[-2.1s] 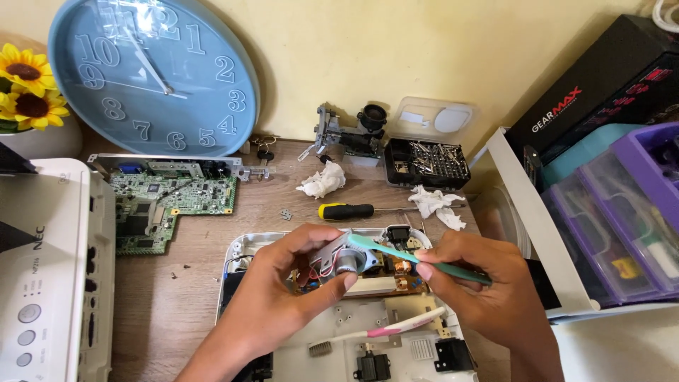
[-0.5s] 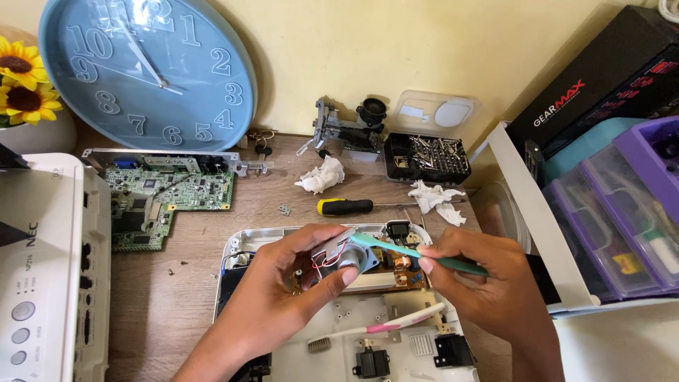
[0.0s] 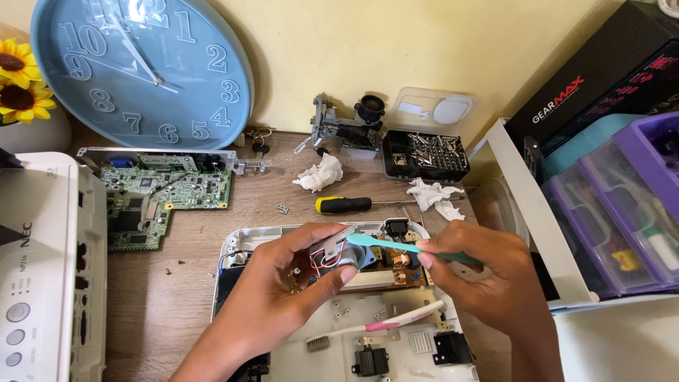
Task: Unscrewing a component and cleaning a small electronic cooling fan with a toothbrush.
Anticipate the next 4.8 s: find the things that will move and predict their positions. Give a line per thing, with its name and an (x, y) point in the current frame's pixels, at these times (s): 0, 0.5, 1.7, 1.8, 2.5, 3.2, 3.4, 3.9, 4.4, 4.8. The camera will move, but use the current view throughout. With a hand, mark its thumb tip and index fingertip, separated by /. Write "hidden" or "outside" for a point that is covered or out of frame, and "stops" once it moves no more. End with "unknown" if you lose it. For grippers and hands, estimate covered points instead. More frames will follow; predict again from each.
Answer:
small metal speaker-like fan unit with bracket and wires: (343, 253) (342, 253) (340, 252) (341, 253) (339, 255) (340, 252) (341, 252) (332, 256) (331, 265) (335, 263)
left hand: (352, 272)/(352, 236) (351, 272)/(353, 236) (348, 269)/(350, 236) (348, 268)/(350, 235) (328, 250)/(350, 220) (326, 251)/(345, 214) (321, 252)/(341, 212) (312, 237)/(328, 203) (313, 235)/(335, 211) (326, 243)/(343, 241)
right hand: (422, 257)/(427, 258) (419, 256)/(423, 255) (412, 262)/(416, 260) (415, 265)/(418, 265) (413, 260)/(417, 263) (414, 256)/(411, 254) (416, 252)/(414, 253) (414, 258)/(412, 263) (421, 257)/(414, 253) (420, 260)/(418, 255)

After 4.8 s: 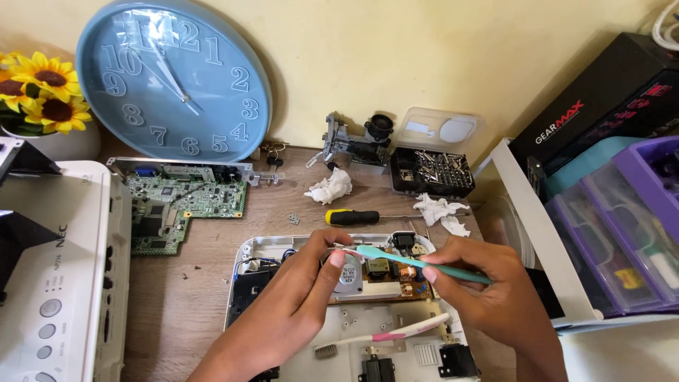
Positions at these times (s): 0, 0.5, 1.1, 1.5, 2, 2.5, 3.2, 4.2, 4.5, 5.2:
small metal speaker-like fan unit with bracket and wires: (347, 273) (339, 264) (340, 267) (342, 260) (354, 268) (355, 276) (354, 275) (346, 252) (343, 252) (351, 256)
teal toothbrush: (421, 265) (406, 268) (410, 273) (451, 270) (433, 270) (422, 267) (426, 273) (415, 273) (419, 267) (424, 268)
left hand: (339, 253)/(354, 253) (351, 276)/(347, 240) (343, 272)/(348, 239) (355, 282)/(340, 237) (353, 278)/(350, 242) (359, 283)/(361, 257) (357, 286)/(360, 255) (351, 275)/(356, 236) (348, 272)/(354, 233) (350, 273)/(359, 237)
right hand: (428, 273)/(425, 268) (409, 273)/(410, 280) (416, 278)/(416, 288) (455, 277)/(449, 274) (439, 279)/(437, 269) (429, 276)/(427, 269) (431, 283)/(430, 272) (420, 282)/(409, 279) (426, 277)/(415, 270) (429, 277)/(423, 276)

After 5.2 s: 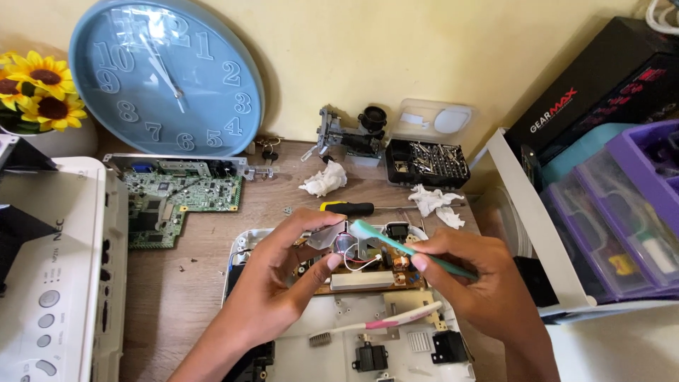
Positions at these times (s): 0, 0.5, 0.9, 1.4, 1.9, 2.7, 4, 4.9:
small metal speaker-like fan unit with bracket and wires: (337, 240) (341, 241) (343, 244) (346, 247) (342, 248) (344, 246) (330, 242) (340, 269)
teal toothbrush: (412, 251) (416, 255) (417, 262) (417, 257) (423, 239) (416, 250) (416, 255) (374, 266)
left hand: (337, 256)/(346, 221) (337, 259)/(349, 224) (340, 261)/(353, 227) (339, 261)/(353, 228) (342, 263)/(353, 229) (339, 258)/(347, 229) (335, 262)/(343, 224) (340, 283)/(357, 261)
right hand: (416, 260)/(410, 260) (420, 263)/(411, 260) (419, 269)/(411, 266) (422, 264)/(415, 265) (433, 244)/(426, 254) (421, 255)/(419, 257) (422, 262)/(416, 260) (360, 284)/(353, 246)

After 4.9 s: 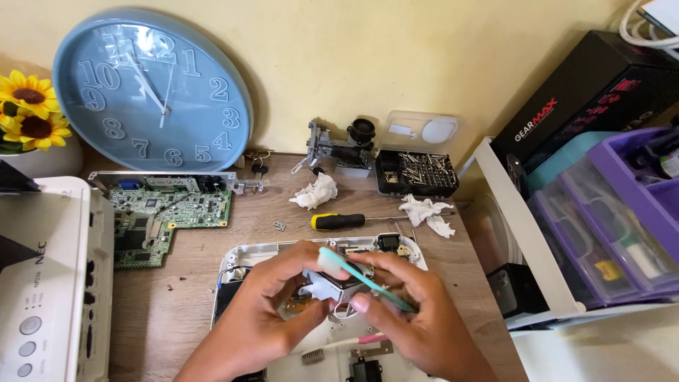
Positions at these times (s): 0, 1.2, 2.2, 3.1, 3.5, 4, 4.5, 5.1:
small metal speaker-like fan unit with bracket and wires: (333, 284) (324, 250) (334, 268) (335, 269) (333, 260) stops
teal toothbrush: (367, 280) (394, 267) (398, 258) (401, 275) (391, 272) (391, 275) (393, 265) (384, 280)
left hand: (333, 299)/(349, 277) (337, 288)/(328, 218) (330, 304)/(351, 237) (330, 306)/(355, 237) (340, 296)/(348, 227) stops
right hand: (353, 300)/(346, 260) (399, 267)/(398, 269) (399, 257)/(406, 275) (407, 278)/(405, 272) (393, 273)/(394, 288) (402, 279)/(400, 270) (402, 273)/(390, 267) (398, 283)/(389, 283)

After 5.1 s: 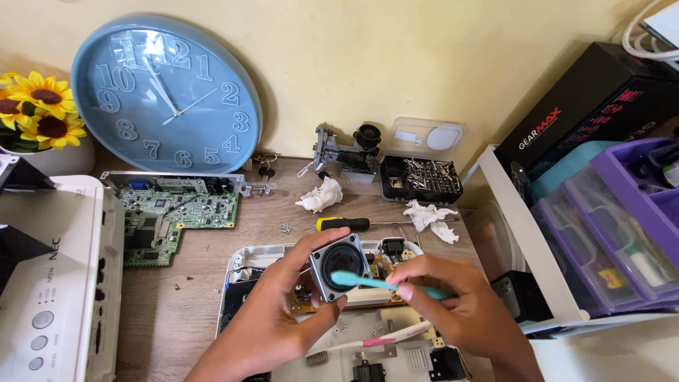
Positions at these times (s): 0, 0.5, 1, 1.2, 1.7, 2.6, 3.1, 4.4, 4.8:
teal toothbrush: (388, 285) (398, 270) (389, 284) (384, 283) (387, 277) (387, 268) (383, 268) (375, 269) (373, 272)
left hand: (344, 302)/(354, 233) (346, 301)/(353, 230) (342, 298)/(347, 222) (344, 298)/(348, 223) (345, 299)/(348, 228) (343, 298)/(348, 228) (341, 292)/(344, 224) (335, 300)/(350, 233) (333, 302)/(352, 240)
right hand: (402, 288)/(393, 288) (408, 273)/(397, 271) (401, 287)/(389, 284) (395, 289)/(383, 286) (395, 287)/(385, 277) (401, 281)/(389, 275) (396, 281)/(387, 278) (380, 286)/(370, 279) (380, 288)/(370, 285)

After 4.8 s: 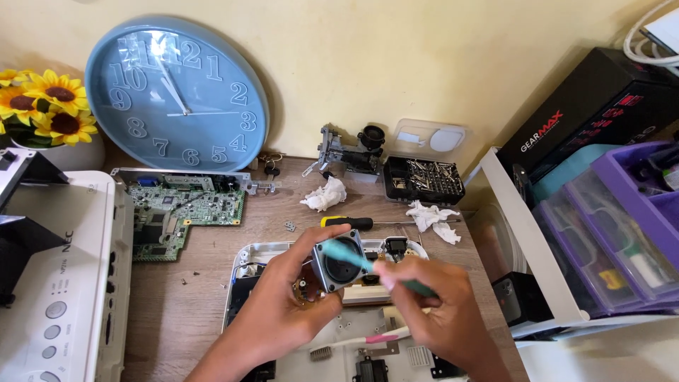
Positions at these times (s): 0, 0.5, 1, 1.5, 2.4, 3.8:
small metal speaker-like fan unit with bracket and wires: (341, 260) (342, 260) (345, 260) (344, 255) (329, 250) (325, 234)
teal toothbrush: (377, 268) (380, 282) (400, 278) (418, 262) (382, 270) (377, 331)
left hand: (338, 297)/(357, 237) (341, 295)/(354, 232) (346, 295)/(358, 233) (352, 289)/(352, 227) (307, 230)/(360, 273) (329, 249)/(327, 217)
right hand: (384, 284)/(374, 281) (387, 294)/(380, 293) (409, 286)/(399, 284) (425, 271)/(415, 263) (392, 282)/(382, 271) (387, 330)/(385, 326)

